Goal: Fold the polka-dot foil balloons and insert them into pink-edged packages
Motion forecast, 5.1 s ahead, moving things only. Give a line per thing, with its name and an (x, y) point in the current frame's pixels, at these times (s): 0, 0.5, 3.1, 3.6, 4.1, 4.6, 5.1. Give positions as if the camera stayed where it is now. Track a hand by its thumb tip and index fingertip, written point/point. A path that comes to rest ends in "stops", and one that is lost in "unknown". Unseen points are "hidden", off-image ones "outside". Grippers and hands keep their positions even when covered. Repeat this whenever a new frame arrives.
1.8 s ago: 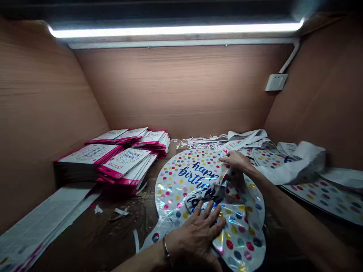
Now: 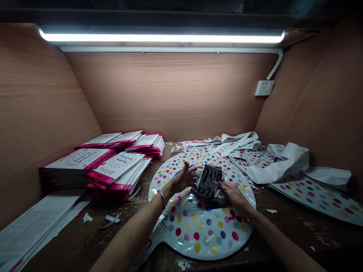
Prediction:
polka-dot foil balloon: (209, 186) (211, 186) (255, 187) (258, 208) (253, 215) (246, 239) (243, 243)
pink-edged paper package: (34, 225) (34, 225) (201, 231) (196, 219) (192, 220) (191, 220) (194, 215)
left hand: (204, 167)/(207, 176) (206, 175)/(201, 173) (194, 269)/(193, 242) (237, 255)/(226, 239) (240, 252)/(224, 233) (239, 271)/(227, 248) (234, 271)/(225, 254)
right hand: (218, 186)/(218, 196) (220, 181)/(218, 176) (260, 199)/(264, 200) (265, 216)/(259, 208) (268, 230)/(250, 219) (257, 256)/(240, 248) (255, 257)/(230, 260)

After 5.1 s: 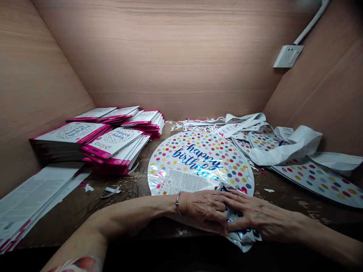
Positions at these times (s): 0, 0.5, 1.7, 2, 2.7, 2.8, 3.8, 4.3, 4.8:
polka-dot foil balloon: (238, 218) (235, 195) hidden hidden hidden hidden hidden hidden hidden
pink-edged paper package: (192, 193) (191, 190) (193, 196) (192, 199) (190, 194) (190, 194) (191, 197) (189, 197) (202, 207)
left hand: (226, 240)/(218, 225) (228, 222)/(217, 211) (184, 190)/(186, 174) (186, 191)/(188, 176) (213, 231)/(210, 201) (213, 233)/(209, 200) (214, 236)/(208, 200) (213, 235)/(208, 200) (205, 237)/(207, 226)
right hand: (247, 230)/(224, 232) (233, 209)/(218, 207) unknown

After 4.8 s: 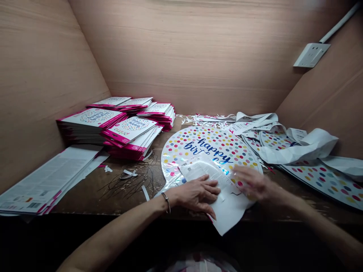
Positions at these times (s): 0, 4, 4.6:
pink-edged paper package: (214, 193) (134, 129) (131, 129)
left hand: (218, 218)/(219, 210) (138, 131)/(137, 131) (190, 201)/(191, 180)
right hand: (240, 187)/(232, 176) (208, 196)/(202, 180) (206, 207)/(199, 193)

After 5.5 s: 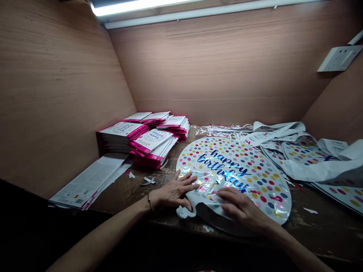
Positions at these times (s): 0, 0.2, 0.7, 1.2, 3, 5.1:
polka-dot foil balloon: (230, 174) (231, 179) (232, 181) (231, 178) (224, 178) (229, 191)
stack of flat polka-dot foil balloons: (230, 180) (231, 185) (233, 188) (232, 185) stops
left hand: (193, 207)/(200, 184) (211, 231)/(210, 199) (222, 245)/(222, 199) (210, 202)/(214, 206) (210, 174)/(213, 168) (260, 249)/(256, 218)
right hand: (223, 204)/(217, 198) (238, 239)/(224, 210) (222, 225)/(218, 216) (218, 191)/(227, 203) (224, 142)/(225, 138) (231, 168)/(225, 170)

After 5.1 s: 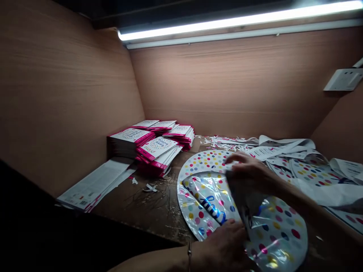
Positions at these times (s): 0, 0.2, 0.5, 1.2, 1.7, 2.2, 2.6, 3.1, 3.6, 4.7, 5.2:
polka-dot foil balloon: (233, 208) (215, 201) (209, 206) (220, 205) (227, 211) (229, 178) (235, 202) (232, 215) (225, 194) (233, 185) (233, 188)
right hand: (236, 183)/(230, 184) (190, 185)/(192, 186) (187, 194)/(187, 190) (189, 181)/(191, 181) (194, 188)/(198, 185) unknown

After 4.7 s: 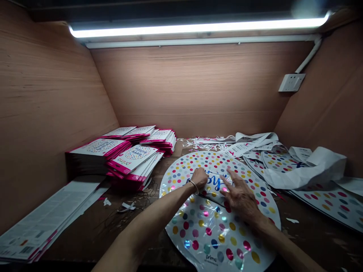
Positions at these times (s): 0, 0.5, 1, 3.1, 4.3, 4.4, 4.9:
polka-dot foil balloon: (216, 187) (216, 191) (208, 194) (253, 196) (241, 210) (244, 215) hidden
pink-edged paper package: (48, 218) (48, 218) (48, 218) (197, 208) (198, 212) (201, 208) (207, 211)
left hand: (209, 175)/(206, 174) (213, 176)/(210, 177) (157, 200)/(155, 185) (245, 231)/(231, 216) (249, 264)/(236, 238) (247, 271)/(235, 244) (198, 211)/(197, 192)
right hand: (222, 190)/(221, 180) (220, 193)/(220, 177) (210, 193)/(218, 196) (255, 193)/(256, 190) (243, 197)/(242, 193) (246, 211)/(236, 205) (223, 226)/(212, 218)

